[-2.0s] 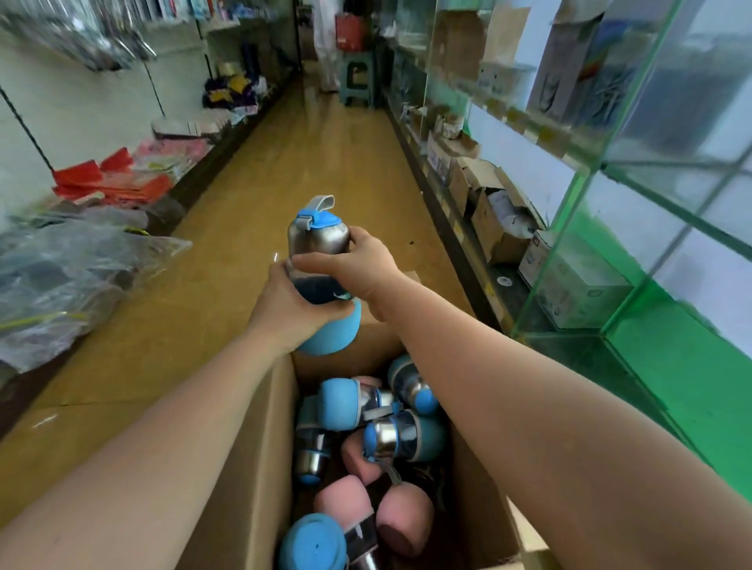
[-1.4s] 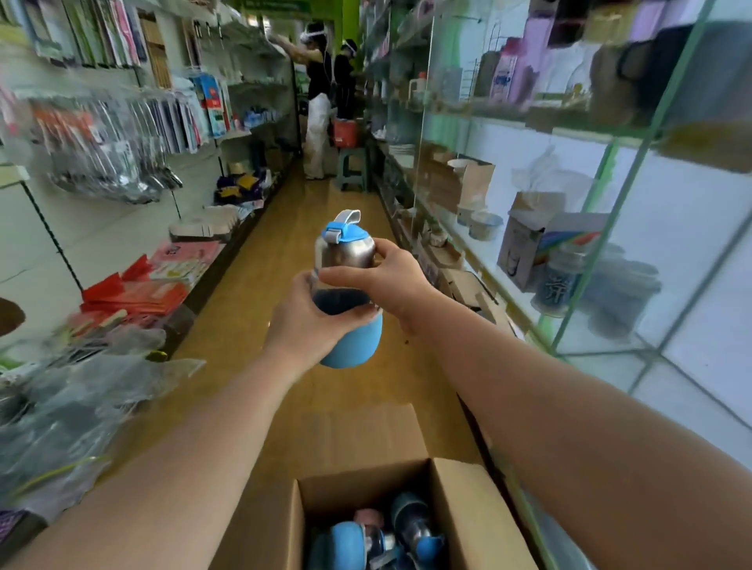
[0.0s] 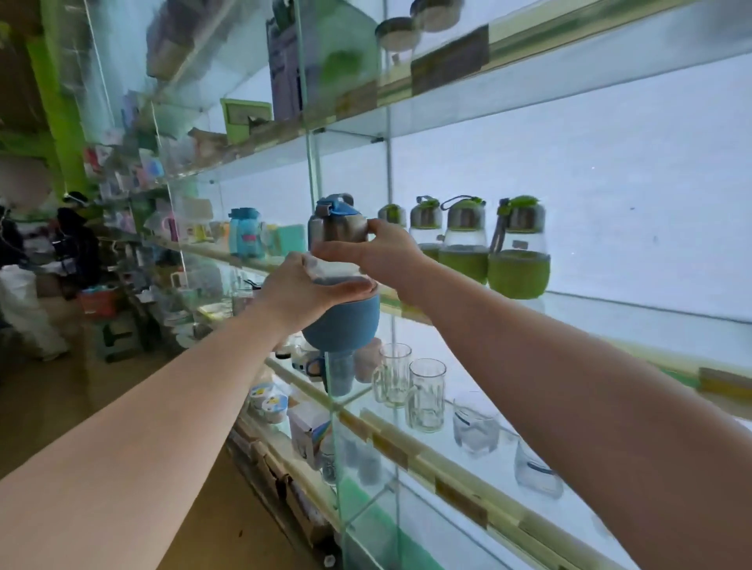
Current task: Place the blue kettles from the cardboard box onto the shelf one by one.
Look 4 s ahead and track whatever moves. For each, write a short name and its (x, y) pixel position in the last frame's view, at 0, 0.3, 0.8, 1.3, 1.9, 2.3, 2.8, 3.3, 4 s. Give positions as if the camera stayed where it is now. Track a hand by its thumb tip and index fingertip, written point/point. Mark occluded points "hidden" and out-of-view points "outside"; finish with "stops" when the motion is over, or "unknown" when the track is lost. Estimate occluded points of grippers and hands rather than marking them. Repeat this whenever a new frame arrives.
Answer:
blue-sleeved glass kettle with steel lid: (341, 280) (448, 242) (551, 237) (589, 254) (592, 254) (588, 257) (588, 257) hidden hidden
left hand: (379, 282)/(345, 265) (483, 247)/(451, 236) (588, 235)/(543, 228) (629, 256)/(572, 242) (619, 257)/(553, 230) (584, 237)/(533, 209) (422, 266)/(383, 247) (253, 407)/(223, 397) outside
right hand: (311, 246)/(340, 242) (421, 205)/(444, 203) (529, 205)/(551, 200) (568, 230)/(582, 229) (569, 223)/(598, 222) (574, 183)/(609, 167) (406, 239)/(414, 234) (239, 399)/(243, 393) outside

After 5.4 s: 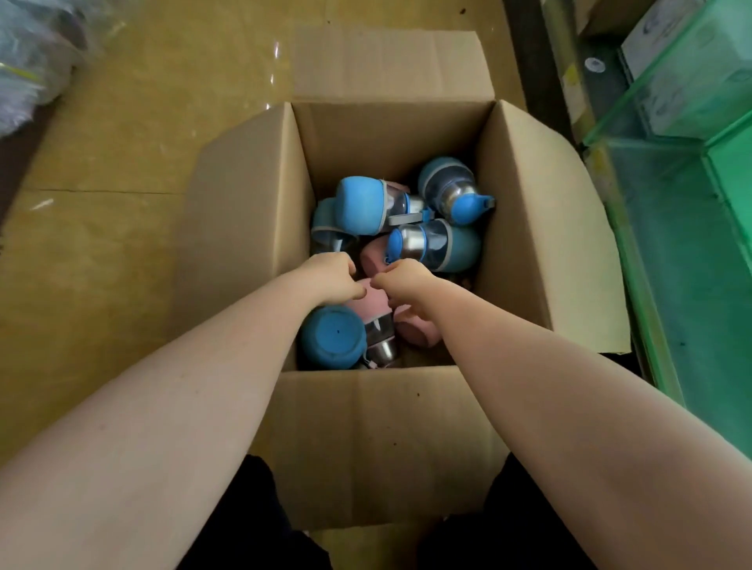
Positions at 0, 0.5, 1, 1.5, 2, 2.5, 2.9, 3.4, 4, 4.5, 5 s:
blue-sleeved glass kettle with steel lid: (333, 337) (333, 337) (350, 344) (334, 307) (371, 180) outside hidden hidden hidden hidden hidden
left hand: (366, 290)/(358, 282) (363, 327)/(348, 301) (354, 365)/(365, 308) (361, 321)/(360, 275) (375, 193)/(344, 134) outside unknown
right hand: (375, 282)/(378, 285) (359, 298)/(371, 298) (372, 297)/(381, 294) (399, 277)/(408, 287) (422, 128)/(388, 166) outside unknown

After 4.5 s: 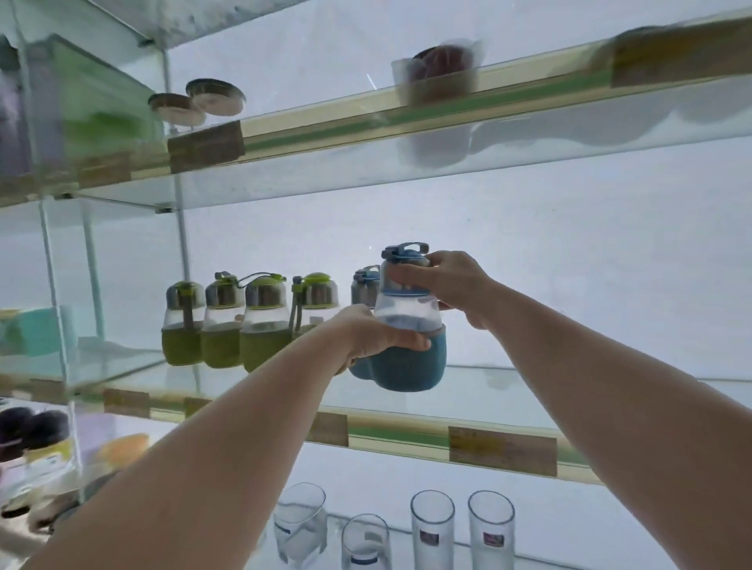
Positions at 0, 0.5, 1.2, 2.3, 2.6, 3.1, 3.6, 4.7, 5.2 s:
blue-sleeved glass kettle with steel lid: (407, 322) (437, 332) (427, 334) stops
left hand: (429, 339)/(393, 332) (452, 345)/(416, 340) (380, 314)/(358, 299) outside outside outside outside outside outside
right hand: (381, 274)/(396, 286) (420, 287)/(423, 296) (369, 261)/(378, 240) outside outside outside outside outside outside

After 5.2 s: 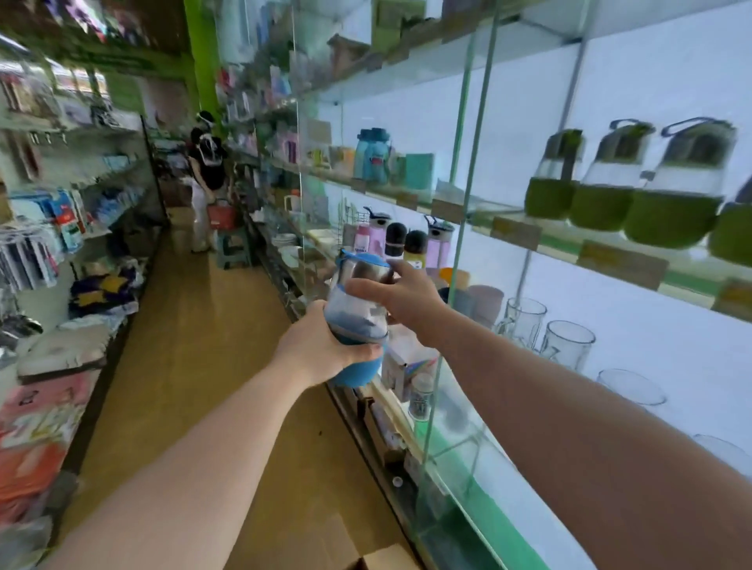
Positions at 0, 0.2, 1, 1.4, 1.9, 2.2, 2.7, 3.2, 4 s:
blue-sleeved glass kettle with steel lid: (357, 320) (403, 272) outside outside outside outside outside hidden hidden
left hand: (383, 347)/(347, 310) (431, 313)/(408, 276) outside outside outside outside outside (438, 370)/(409, 348) outside
right hand: (344, 284)/(365, 270) (388, 228)/(409, 223) outside outside outside outside outside (455, 366)/(458, 376) outside

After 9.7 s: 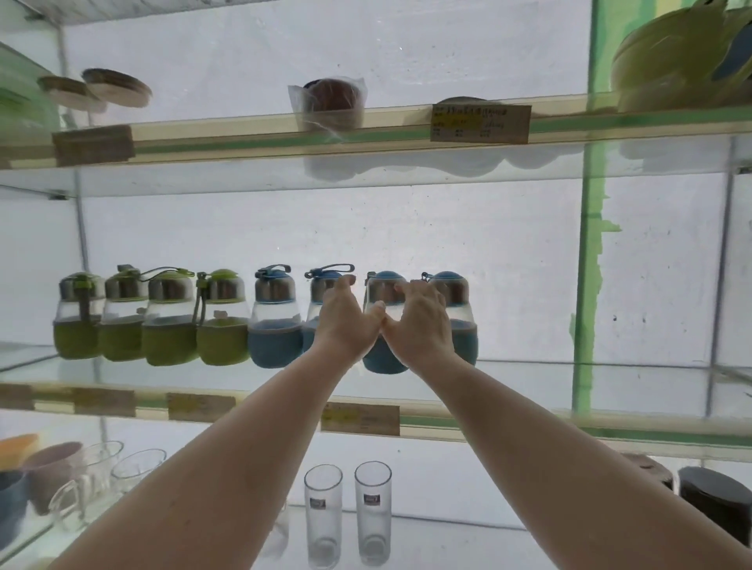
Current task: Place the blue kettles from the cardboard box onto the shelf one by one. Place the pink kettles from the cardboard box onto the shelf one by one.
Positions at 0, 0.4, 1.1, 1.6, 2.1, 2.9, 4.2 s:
left hand: (379, 298)/(354, 277) (130, 371)/(96, 348) outside outside outside outside outside
right hand: (377, 302)/(395, 284) (118, 391)/(140, 367) outside outside outside outside outside

